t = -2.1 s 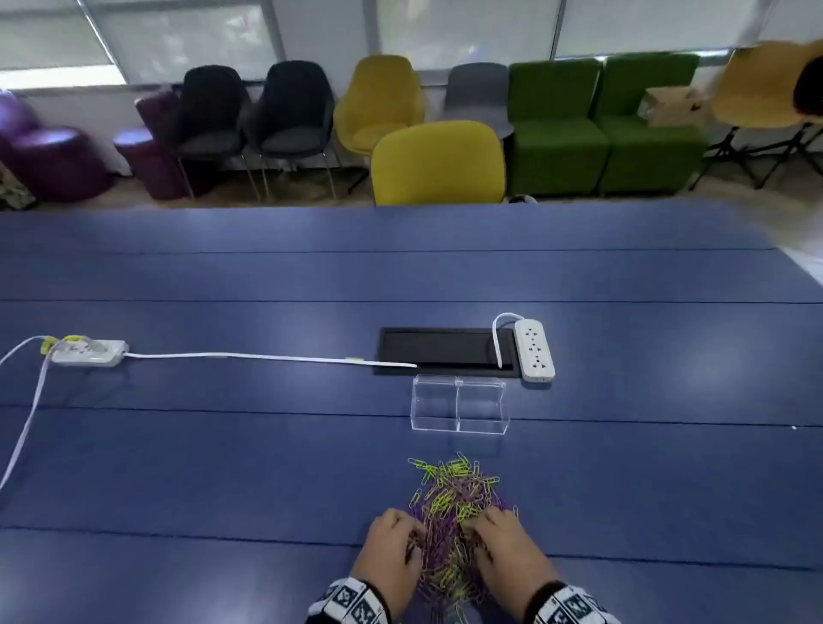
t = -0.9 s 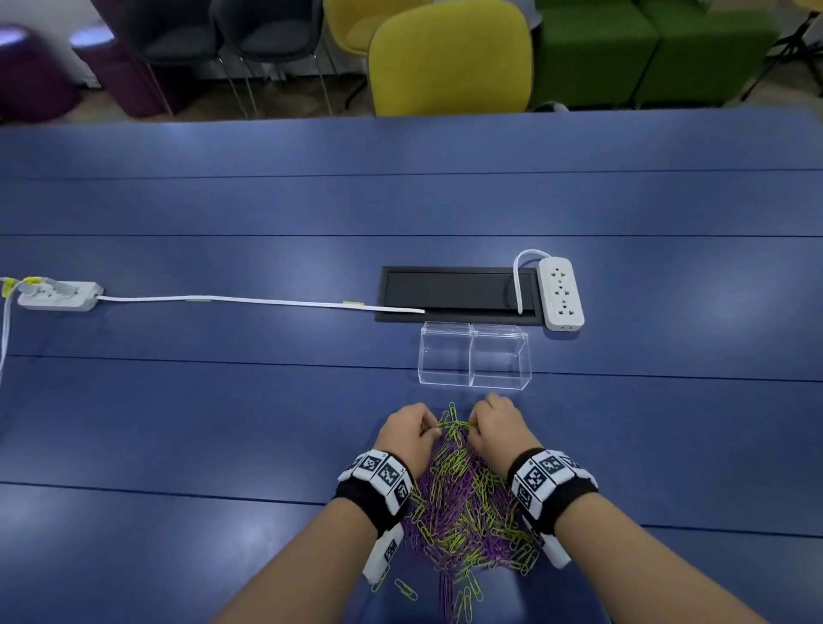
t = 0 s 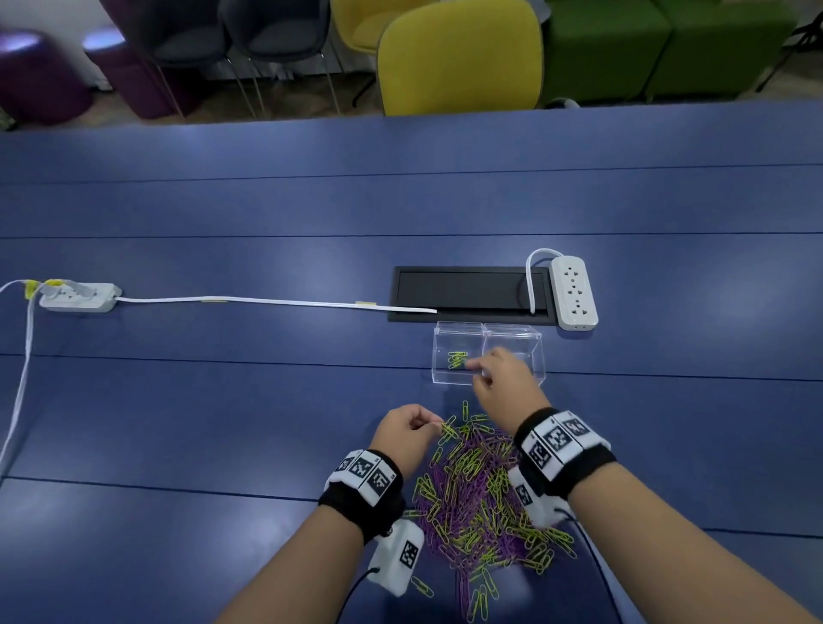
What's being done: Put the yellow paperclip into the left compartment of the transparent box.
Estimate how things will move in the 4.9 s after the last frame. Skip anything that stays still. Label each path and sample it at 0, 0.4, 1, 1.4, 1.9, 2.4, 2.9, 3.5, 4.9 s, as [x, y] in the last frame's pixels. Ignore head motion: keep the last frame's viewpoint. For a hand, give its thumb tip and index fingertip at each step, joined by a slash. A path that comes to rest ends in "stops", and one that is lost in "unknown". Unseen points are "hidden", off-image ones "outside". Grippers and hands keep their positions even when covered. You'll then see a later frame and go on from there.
yellow paperclip: [446, 428] [449, 436] [461, 361] hidden hidden hidden hidden hidden hidden
yellow paperclip: hidden hidden hidden hidden [489, 406] [471, 355] hidden hidden hidden
left hand: [438, 424]/[441, 428] [442, 432]/[444, 436] [458, 353]/[462, 348] [461, 428]/[451, 414] [457, 423]/[454, 424] [441, 369]/[440, 374] [443, 367]/[443, 361] [437, 442]/[429, 438] [437, 453]/[440, 440]
right hand: [477, 373]/[466, 363] [477, 425]/[475, 434] [483, 420]/[453, 393] [485, 416]/[479, 410] [498, 410]/[498, 416] [474, 353]/[471, 354] [452, 434]/[440, 421] [472, 420]/[465, 413] [530, 457]/[518, 448]

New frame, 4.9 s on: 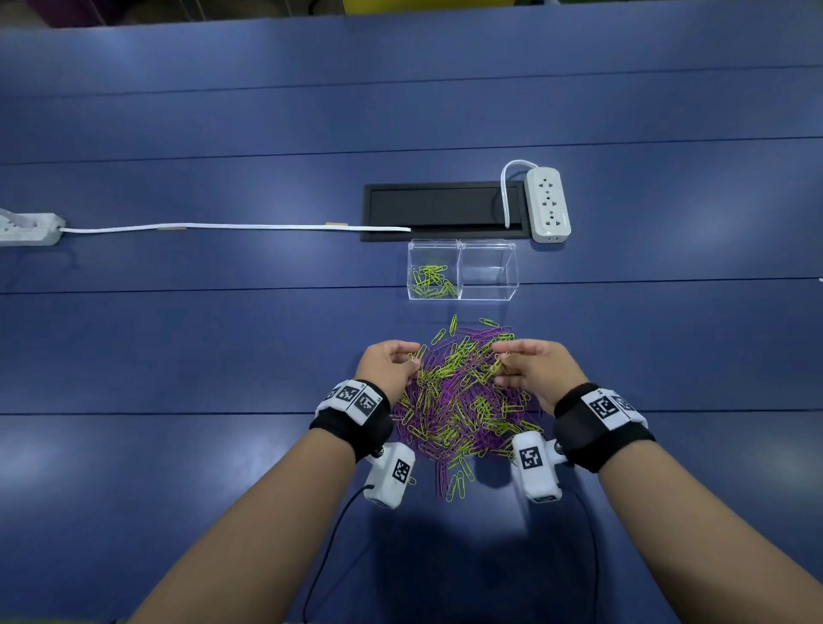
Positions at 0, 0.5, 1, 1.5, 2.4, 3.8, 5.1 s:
left hand: [416, 363]/[418, 351] [415, 354]/[427, 355] [422, 353]/[437, 355] [451, 365]/[445, 357] [429, 345]/[424, 348] [439, 328]/[431, 336] [414, 379]/[417, 364]
right hand: [503, 359]/[492, 352] [506, 350]/[493, 346] [489, 364]/[479, 371] [484, 375]/[484, 381] [434, 261]/[429, 259] [501, 316]/[492, 316] [441, 361]/[438, 357]

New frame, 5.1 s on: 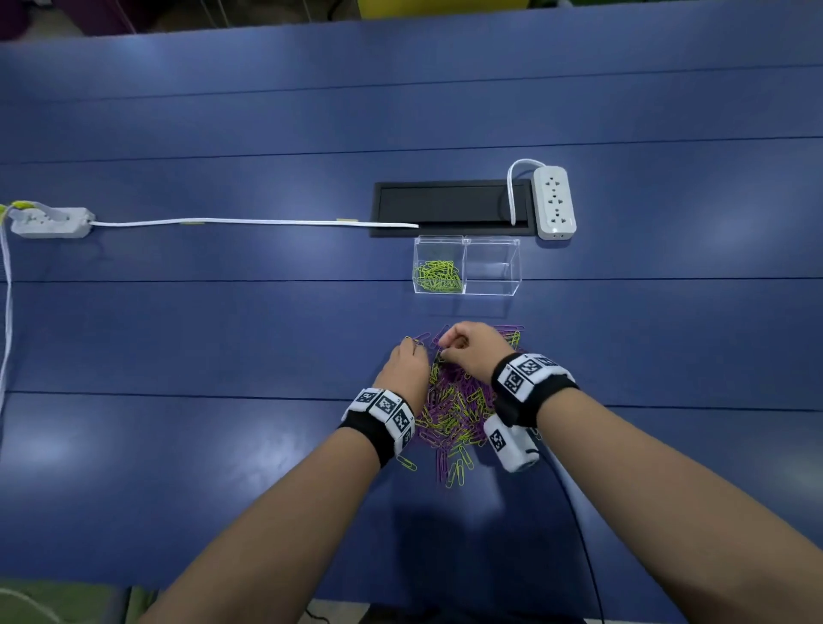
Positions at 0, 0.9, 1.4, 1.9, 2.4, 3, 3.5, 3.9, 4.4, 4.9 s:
yellow paperclip: hidden hidden [403, 356] [418, 303] hidden hidden hidden hidden hidden hidden
left hand: [417, 370]/[421, 356] [408, 372]/[405, 366] [394, 360]/[394, 362] [414, 297]/[416, 299] [432, 258]/[439, 254] [392, 359]/[382, 357] [377, 360]/[379, 362] [359, 351]/[368, 339] [358, 393]/[378, 385] [371, 390]/[363, 393]
right hand: [444, 352]/[441, 348] [457, 347]/[448, 345] [440, 356]/[441, 351] [453, 355]/[453, 358] [472, 256]/[465, 259] [416, 318]/[407, 320] [436, 323]/[442, 318] [413, 344]/[418, 333] [430, 335]/[427, 332] [416, 346]/[416, 358]

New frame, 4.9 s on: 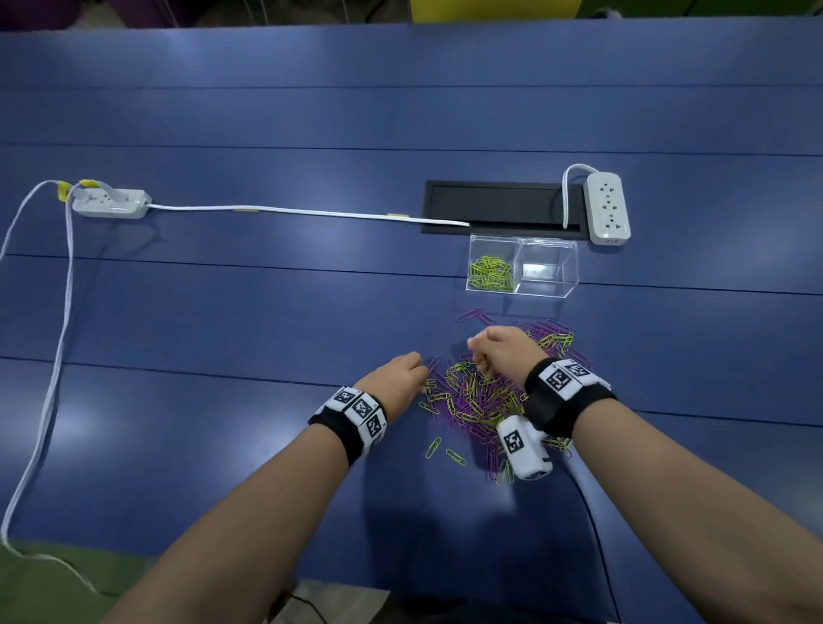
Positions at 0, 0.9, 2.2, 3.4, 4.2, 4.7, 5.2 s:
small bunch of yellow paperclips: hidden hidden hidden [583, 327] [555, 338] [563, 338] [597, 337]
left hand: [420, 383]/[411, 385] [422, 363]/[430, 357] [514, 331]/[521, 331] [517, 332]/[514, 331] [459, 333]/[478, 327] [482, 333]/[473, 330] [467, 317]/[470, 329]
right hand: [471, 340]/[471, 352] [476, 336]/[480, 341] [566, 326]/[560, 322] [596, 330]/[595, 333] [559, 339]/[553, 337] [566, 341]/[570, 345] [593, 324]/[584, 328]

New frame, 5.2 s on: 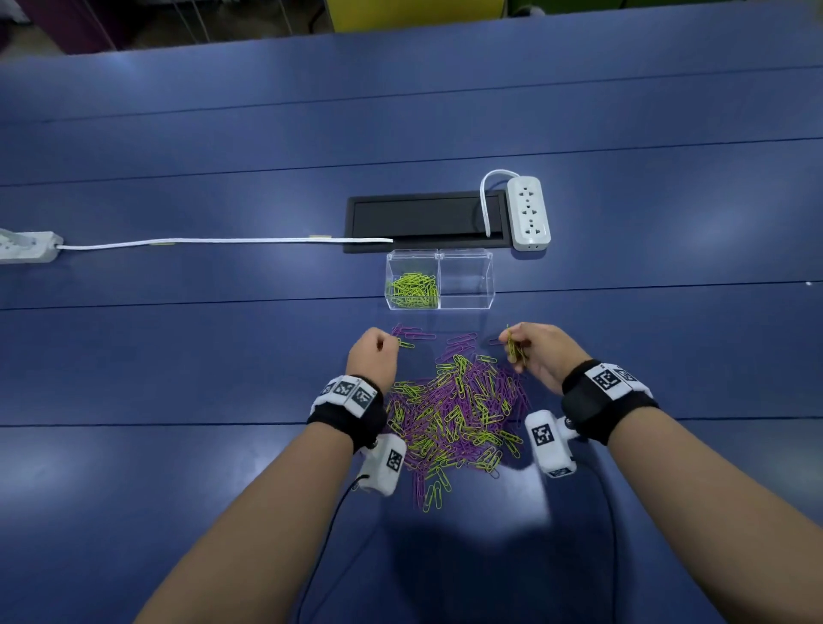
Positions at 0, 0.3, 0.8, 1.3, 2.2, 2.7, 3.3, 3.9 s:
small bunch of yellow paperclips: [516, 350] [511, 359] [471, 323] [431, 286] hidden hidden hidden hidden
small bunch of yellow paperclips: hidden hidden hidden hidden hidden hidden [456, 363] [524, 356]
left hand: [388, 340]/[393, 351] [390, 339]/[405, 325] [409, 343]/[409, 341] [398, 336]/[398, 340] [437, 314]/[442, 312] [430, 359]/[433, 356] [436, 360]/[432, 355] [439, 353]/[449, 359]
right hand: [513, 337]/[502, 342] [501, 335]/[494, 350] [491, 356]/[500, 367] [437, 275]/[434, 291] [481, 354]/[468, 358] [470, 356]/[474, 355] [462, 369]/[465, 363] [512, 338]/[509, 348]

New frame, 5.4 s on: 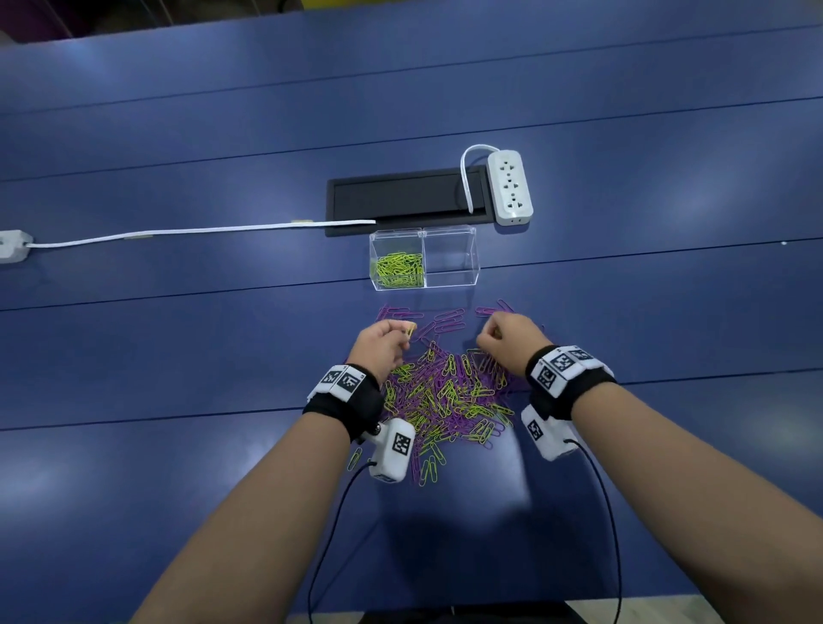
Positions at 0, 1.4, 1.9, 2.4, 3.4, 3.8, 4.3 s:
yellow paperclip: hidden hidden hidden hidden [407, 341] [393, 296] [401, 257]
left hand: [402, 340]/[413, 332] [430, 345]/[429, 350] [376, 356]/[381, 346] [393, 361]/[385, 363] [399, 340]/[393, 348] [385, 295]/[383, 303] [381, 253]/[394, 241]
right hand: [485, 338]/[493, 348] [467, 354]/[476, 364] [474, 342]/[473, 350] [430, 344]/[423, 341] [454, 330]/[450, 337] [455, 314]/[454, 323] [416, 249]/[413, 265]

